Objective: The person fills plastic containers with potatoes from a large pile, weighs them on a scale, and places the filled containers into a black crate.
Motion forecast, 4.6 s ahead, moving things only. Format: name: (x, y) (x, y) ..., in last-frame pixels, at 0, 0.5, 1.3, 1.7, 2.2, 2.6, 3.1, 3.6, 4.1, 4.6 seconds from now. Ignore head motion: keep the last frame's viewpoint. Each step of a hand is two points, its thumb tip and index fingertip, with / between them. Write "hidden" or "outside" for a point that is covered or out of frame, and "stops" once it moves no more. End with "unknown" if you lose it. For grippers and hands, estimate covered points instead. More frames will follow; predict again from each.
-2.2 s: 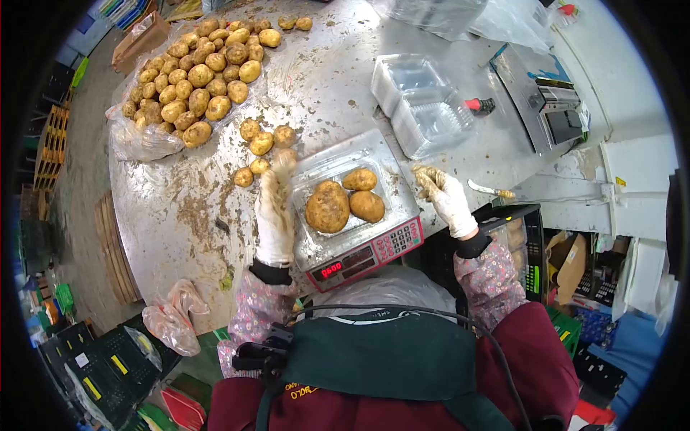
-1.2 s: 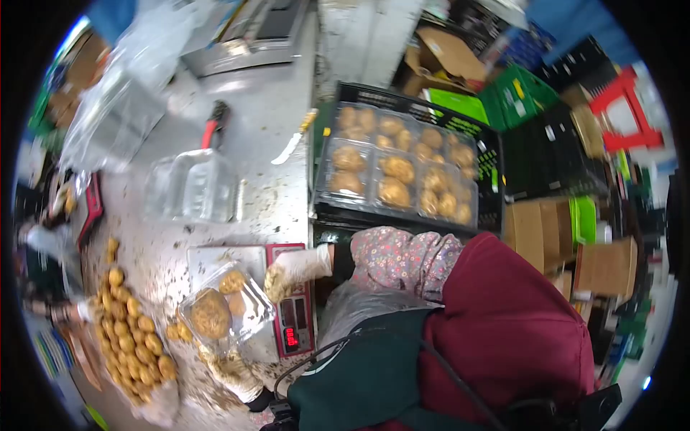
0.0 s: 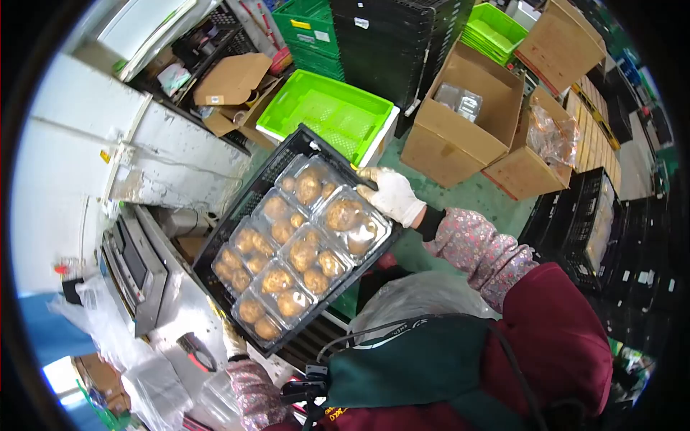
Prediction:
clear clamshell container with three potatoes: (351, 223) (353, 226) (506, 238) (598, 270) (617, 263) (609, 238) (602, 244) (628, 262) hidden hidden
black crate of packed potatoes: (296, 242) (299, 238) (497, 197) (611, 229) (629, 237) (620, 234) (612, 234) (619, 267) (619, 267) hidden
left hand: (223, 321)/(229, 313) (250, 255)/(248, 248) (433, 161)/(411, 150) (590, 123)/(572, 112) (640, 163)/(635, 168) (641, 179)/(634, 180) (630, 179)/(627, 177) (652, 243)/(656, 239) (592, 330)/(596, 347) (533, 384)/(530, 404)
right hand: (360, 191)/(363, 173) (334, 168)/(344, 179) (562, 198)/(554, 213) (630, 265)/(621, 273) (631, 287)/(625, 285) (628, 271)/(619, 270) (625, 282)/(619, 279) (608, 301)/(600, 298) (473, 294)/(471, 297) (475, 331)/(470, 321)

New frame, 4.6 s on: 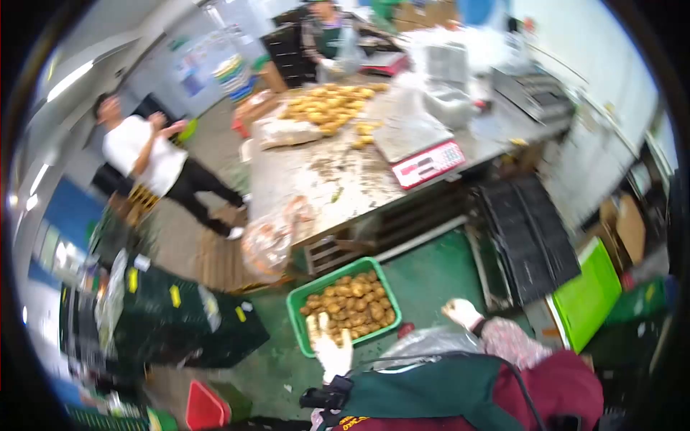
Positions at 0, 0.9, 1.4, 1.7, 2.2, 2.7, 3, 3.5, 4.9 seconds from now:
clear plastic clamshell container: hidden (444, 94) (437, 93) (421, 69) (395, 109) (390, 115) stops
yellow potato: hidden (369, 130) (369, 130) (369, 130) (362, 127) (318, 139) (314, 145) (311, 150) (338, 122)
small muddy potato: hidden (362, 125) (362, 125) (362, 125) (353, 125) (331, 136) (327, 140) (322, 145) (323, 156)
round brown potato: hidden (381, 128) (381, 128) (381, 128) (381, 128) (367, 116) (359, 108) (339, 129) (352, 127)
left hand: (345, 334)/(323, 316) (384, 188)/(380, 180) (355, 154)/(354, 151) (353, 132)/(352, 129) (367, 128)/(361, 127) (310, 139)/(322, 131) (309, 145)/(318, 136) (301, 149)/(315, 144) (354, 125)/(336, 124)
right hand: (442, 310)/(448, 313) (460, 101)/(459, 100) (453, 97)/(454, 99) (440, 77)/(439, 76) (401, 109)/(400, 106) (375, 130)/(376, 128) (352, 101)/(350, 107) (331, 122)/(326, 128) (340, 114)/(335, 125)

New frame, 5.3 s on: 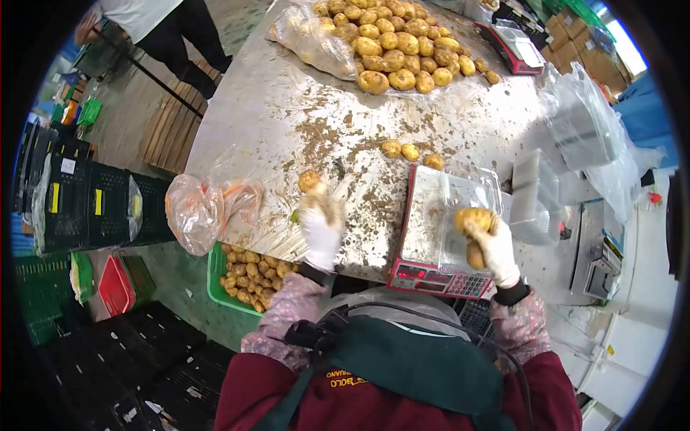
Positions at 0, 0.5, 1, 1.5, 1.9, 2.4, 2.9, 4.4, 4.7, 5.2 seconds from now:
clear plastic clamshell container: (472, 224) (464, 215) (458, 229) stops
yellow potato: (472, 221) (456, 211) (451, 213) (453, 222) stops
small muddy potato: (310, 182) (335, 171) (355, 175) (328, 187) (301, 201) (292, 197) (296, 199) (371, 223) (407, 217) (487, 230)
round brown potato: (477, 254) (456, 247) stops
large oval potato: hidden hidden hidden hidden hidden hidden hidden (388, 172) (497, 189) (498, 255)
left hand: (340, 203)/(325, 181) (318, 158)/(340, 153) (339, 157)/(355, 155) (316, 172)/(332, 168) (289, 181)/(298, 181) (282, 176)/(293, 166) (288, 178)/(299, 172) (382, 185)/(383, 177) (419, 185)/(416, 165) (492, 195)/(495, 185)
right hand: (468, 223)/(469, 216) (487, 198)/(486, 193) (451, 197)/(469, 200) (504, 114)/(501, 111) (535, 104)/(521, 105) (398, 100)/(405, 102) (398, 87)/(406, 69) (423, 139)/(413, 128) (506, 176)/(497, 163) (530, 253)/(533, 244)

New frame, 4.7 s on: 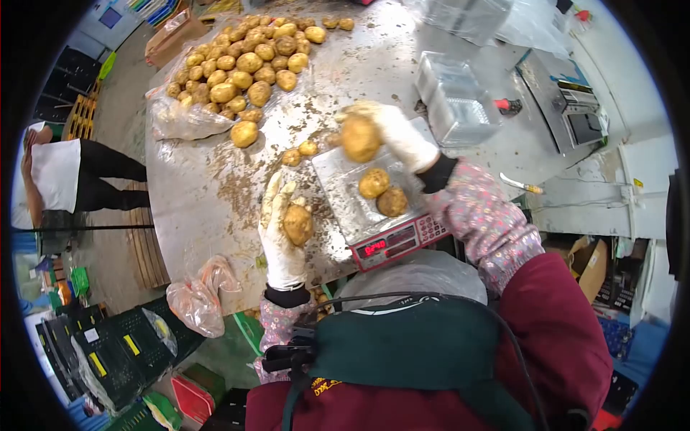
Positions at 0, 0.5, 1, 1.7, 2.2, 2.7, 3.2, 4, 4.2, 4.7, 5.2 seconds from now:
black folding crate: hidden (534, 232) (534, 232) (534, 232) (535, 270) (522, 274) (501, 282) (502, 283) (505, 267) stops
clear plastic clamshell container: (386, 185) (386, 185) (386, 189) (391, 187) (393, 181) (393, 181) (393, 181) (393, 181) (393, 181) (396, 183) (528, 248)
yellow potato: (374, 182) (374, 182) (374, 182) (368, 187) (375, 172) (375, 172) (375, 172) (375, 172) (375, 172) (389, 163) hidden
small muddy potato: (298, 224) (397, 173) (397, 173) (397, 174) hidden hidden hidden hidden hidden hidden hidden
large oval potato: (360, 138) (425, 188) (424, 188) (424, 188) hidden hidden hidden hidden hidden hidden hidden
left hand: (281, 197)/(278, 178) (373, 141)/(374, 129) (322, 175)/(326, 167) (368, 227)/(362, 222) (432, 246)/(429, 225) (506, 276)/(516, 263) (490, 289)/(490, 282) (543, 252)/(551, 243) (463, 233)/(460, 223) (384, 198)/(381, 193) (483, 129)/(479, 118)
right hand: (359, 121)/(346, 114) (460, 162)/(458, 151) (398, 185)/(391, 165) (439, 200)/(434, 202) (508, 252)/(506, 252) (550, 277)/(553, 277) (490, 306)/(491, 305) (531, 323)/(527, 330) (523, 259)/(523, 258) (412, 187)/(416, 176) (548, 251)/(540, 241)

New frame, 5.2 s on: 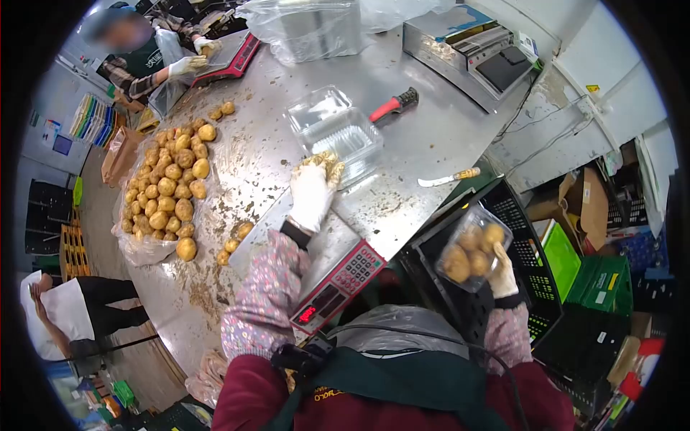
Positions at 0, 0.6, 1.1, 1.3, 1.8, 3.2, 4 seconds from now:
clear plastic clamshell container: (473, 250) (446, 255) hidden hidden hidden hidden hidden
clear plastic clamshell container: (334, 135) (320, 140) (292, 251) stops
large blotchy potato: (187, 249) (187, 249) (187, 249) (186, 250) (191, 268) (220, 305) (204, 329)
medium brown potato: hidden hidden (178, 213) (178, 213) (183, 216) (265, 275) (274, 276)
left hand: (337, 169)/(331, 159) (315, 186)/(313, 175) (237, 290)/(225, 278) (192, 259)/(181, 257) (170, 277)/(181, 265) (198, 325)/(207, 303) (188, 343)/(197, 323)
right hand: (496, 245)/(485, 236) (449, 249)/(439, 266) (412, 151)/(412, 141) (222, 190)/(210, 183) (179, 215)/(168, 213) (225, 299)/(222, 274) (194, 334)/(197, 321)

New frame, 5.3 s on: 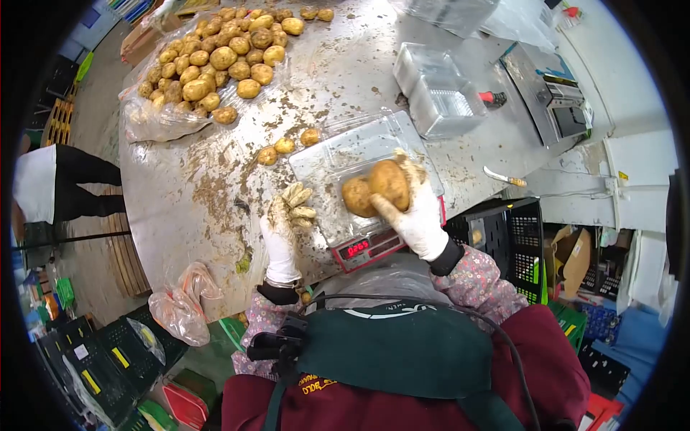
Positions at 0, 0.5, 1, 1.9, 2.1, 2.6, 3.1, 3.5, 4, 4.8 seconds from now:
clear plastic clamshell container: (369, 178) (369, 178) (369, 178) (370, 188) (375, 195) (495, 272) (465, 267) (481, 263) (481, 263) hidden
clear plastic clamshell container: (439, 88) (439, 88) (439, 88) (439, 88) (439, 88) (436, 90) (441, 100) (430, 109) (374, 173) (356, 188)
large blotchy potato: (389, 185) (402, 190) (402, 190) (403, 192) (405, 213) (509, 267) (475, 265) (494, 258) hidden hidden
medium brown potato: (359, 196) (359, 196) (359, 196) (357, 181) (370, 177) (484, 278) (456, 268) (483, 258) hidden hidden
left hand: (283, 196)/(300, 186) (247, 195)/(265, 182) (296, 167)/(308, 168) (349, 222)/(344, 215) (355, 199)/(350, 188) (467, 126)/(466, 115) (459, 100)/(459, 93) (433, 144)/(437, 126) (388, 219)/(384, 202) (207, 96)/(200, 82)
right hand: (376, 202)/(401, 159) (459, 158)/(453, 142) (456, 177)/(457, 171) (426, 215)/(422, 212) (457, 214)/(449, 206) (511, 278)/(506, 271) (482, 269)/(463, 283) (526, 215)/(520, 208) (379, 105)/(373, 96) (243, 102)/(251, 81)

